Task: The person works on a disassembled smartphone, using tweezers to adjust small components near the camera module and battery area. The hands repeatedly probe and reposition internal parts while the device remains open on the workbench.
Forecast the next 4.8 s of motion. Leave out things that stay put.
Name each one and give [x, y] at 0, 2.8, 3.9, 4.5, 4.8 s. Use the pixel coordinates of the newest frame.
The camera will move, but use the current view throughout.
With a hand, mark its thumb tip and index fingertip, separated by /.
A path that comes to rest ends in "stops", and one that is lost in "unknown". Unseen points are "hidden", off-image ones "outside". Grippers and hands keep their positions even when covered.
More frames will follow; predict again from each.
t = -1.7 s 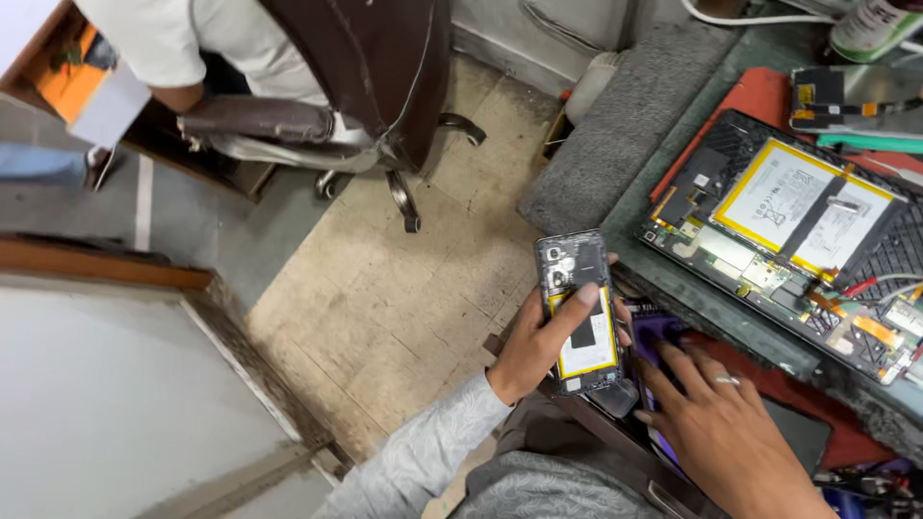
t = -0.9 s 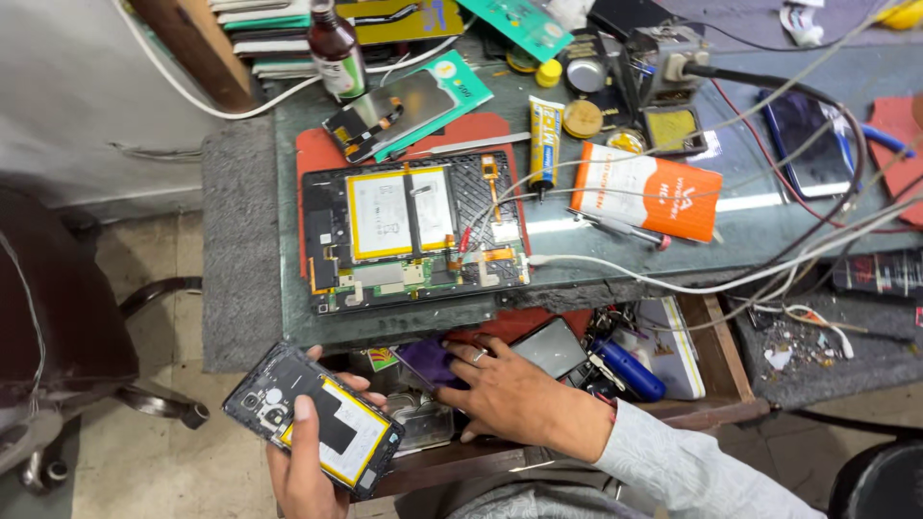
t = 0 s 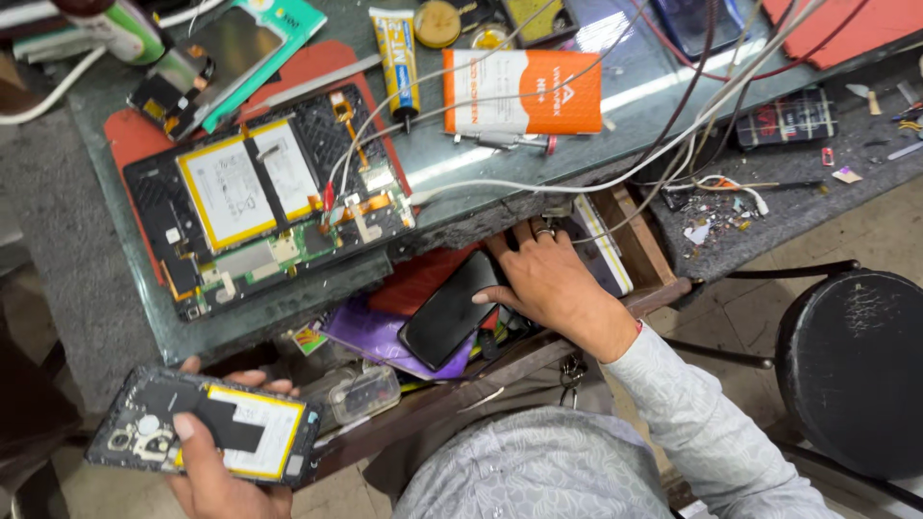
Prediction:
opened smartphone with yellow-edged battery: [206, 428] [411, 328] [445, 402] stops
left hand: [175, 418]/[187, 363] [362, 360]/[352, 369] [392, 378]/[390, 378] [406, 372]/[399, 381] [388, 377]/[397, 366]
right hand: [479, 299]/[490, 232] [422, 307]/[398, 259] [456, 368]/[442, 310] stops

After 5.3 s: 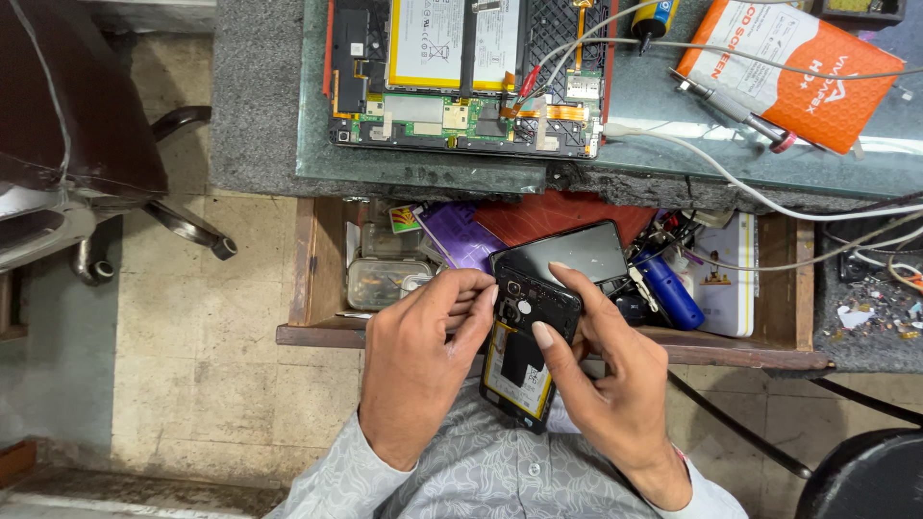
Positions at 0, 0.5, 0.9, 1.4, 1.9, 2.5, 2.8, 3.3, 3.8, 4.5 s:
opened smartphone with yellow-edged battery: [528, 352] [541, 357] [541, 360] [540, 360] [546, 357] [607, 316] [594, 315] [595, 317] [599, 320] [614, 322]
black cable: hidden hidden hidden hidden hidden hidden [139, 259] [193, 232] [181, 276] outside
left hand: [495, 295]/[488, 281] [509, 305]/[498, 287] [518, 304]/[501, 292] [506, 315]/[494, 304] [502, 316]/[495, 309] [319, 344]/[343, 360] [160, 310]/[38, 297] [195, 244]/[157, 172] [165, 312]/[170, 308] [0, 203]/outside
right hand: [539, 332]/[562, 268] [550, 340]/[575, 280] [545, 344]/[567, 285] [556, 339]/[573, 275] [565, 327]/[576, 273] [635, 282]/[654, 230] [611, 277]/[629, 225] [616, 278]/[633, 226] [625, 284]/[637, 230] [642, 287]/[653, 231]

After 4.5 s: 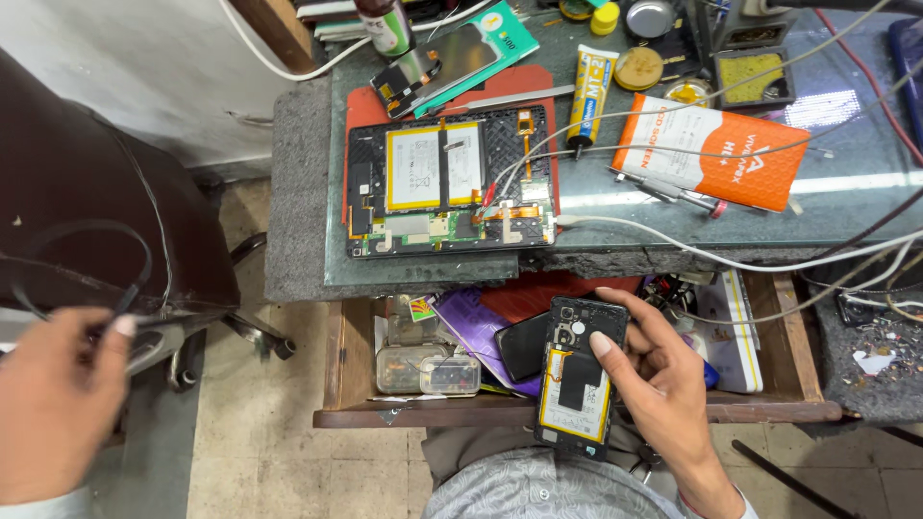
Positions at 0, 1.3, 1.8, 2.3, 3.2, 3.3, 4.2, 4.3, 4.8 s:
opened smartphone with yellow-edged battery: [580, 378] [579, 332] [584, 337] [590, 343] [587, 356] [586, 356] [580, 354] stops
black cable: [98, 288] outside outside hidden hidden hidden hidden hidden hidden
right hand: [596, 343]/[601, 294] [593, 321]/[604, 277] [599, 317]/[608, 272] [617, 316]/[630, 271] [614, 326]/[627, 279] [613, 326]/[625, 282] [604, 324]/[617, 280] stops

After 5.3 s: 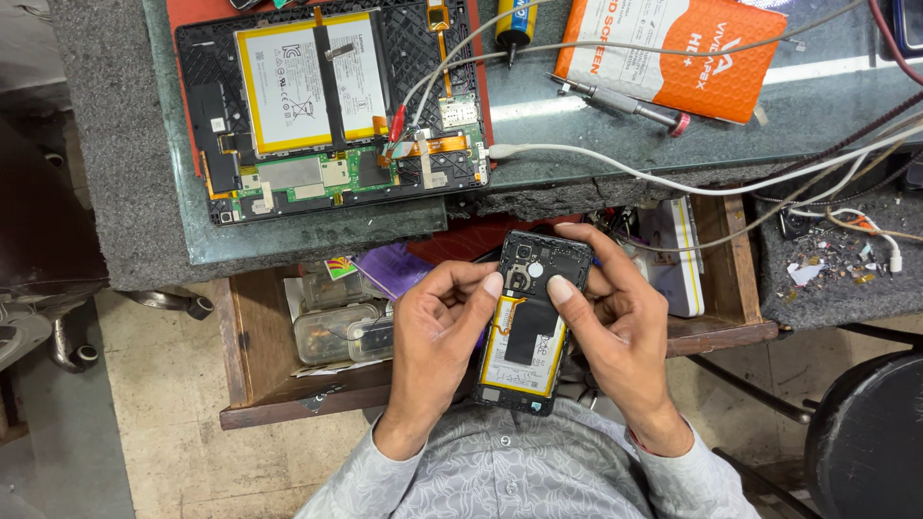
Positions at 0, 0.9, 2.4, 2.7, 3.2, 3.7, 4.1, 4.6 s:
opened smartphone with yellow-edged battery: [531, 323] [527, 328] [527, 331] [529, 330] [535, 334] [531, 342] [527, 340] [524, 340]
left hand: [493, 282]/[503, 270] [494, 291]/[487, 277] [492, 304]/[484, 283] [482, 316]/[488, 281] [484, 323]/[494, 282] [489, 320]/[481, 305] [498, 312]/[481, 294] [482, 301]/[466, 287]
right hand: [555, 284]/[564, 227] [548, 294]/[561, 236] [547, 296]/[560, 240] [550, 298]/[562, 241] [553, 301]/[563, 244] [550, 305]/[557, 248] stops

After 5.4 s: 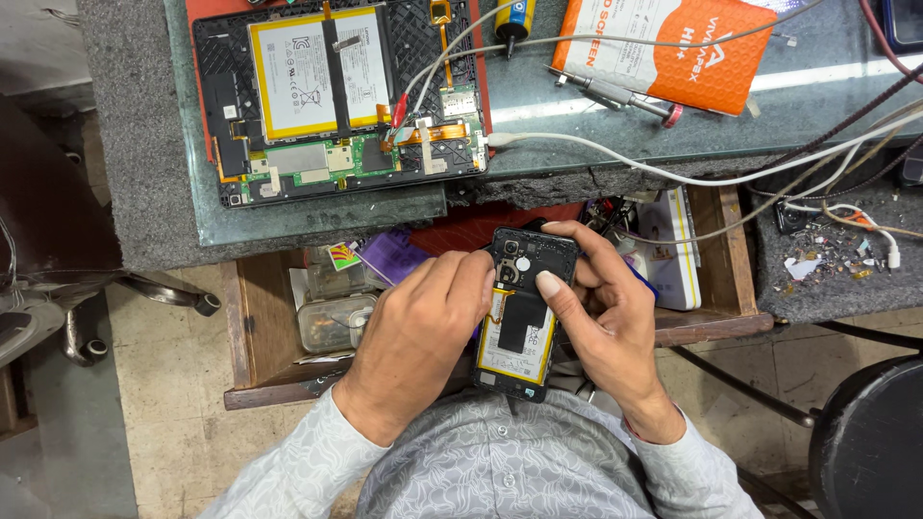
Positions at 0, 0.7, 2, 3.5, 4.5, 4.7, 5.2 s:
opened smartphone with yellow-edged battery: [524, 314] [522, 311] [525, 308] [378, 317] [389, 398] [408, 423] [434, 431]
metal tweezers: hidden hidden hidden hidden hidden [447, 266] [488, 360]
left hand: [489, 287]/[483, 267] [485, 288]/[474, 272] [404, 342]/[415, 340] [334, 281]/[358, 216] [388, 337]/[374, 302] [413, 365]/[406, 333] [439, 365]/[439, 340]
right hand: [543, 281]/[551, 227] [538, 277]/[547, 225] [547, 272]/[553, 222] outside outside [485, 283]/[457, 247] [531, 384]/[510, 354]

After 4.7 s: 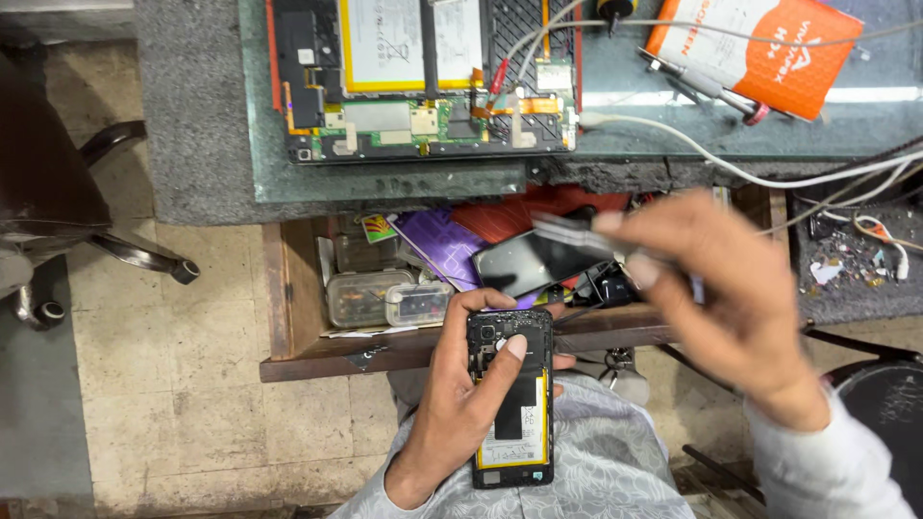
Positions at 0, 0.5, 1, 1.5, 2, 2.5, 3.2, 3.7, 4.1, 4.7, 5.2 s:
opened smartphone with yellow-edged battery: [512, 398] [534, 407] [536, 406] [538, 408] [537, 406] [537, 407] [534, 406] [539, 407] [539, 407] [549, 415] [549, 418]
metal tweezers: [594, 241] [588, 340] [586, 339] [584, 339] [582, 338] [576, 340] [571, 337] [584, 332] [584, 330] [598, 325] [597, 327]
left hand: [517, 340]/[507, 308] [540, 343]/[535, 317] [545, 341]/[540, 316] [550, 345]/[543, 321] [549, 346]/[540, 324] [548, 345]/[540, 324] [545, 345]/[537, 327] [550, 344]/[541, 328] [552, 347]/[542, 323] [566, 354]/[559, 330] [568, 357]/[561, 333]
right hand: [634, 261]/[614, 222] [629, 366]/[619, 335] [624, 366]/[609, 334] [626, 363]/[607, 334] [621, 359]/[607, 334] [617, 361]/[599, 340] [609, 357]/[595, 337] [628, 347]/[610, 320] [613, 342]/[604, 319] [634, 335]/[612, 308] [635, 343]/[604, 315]

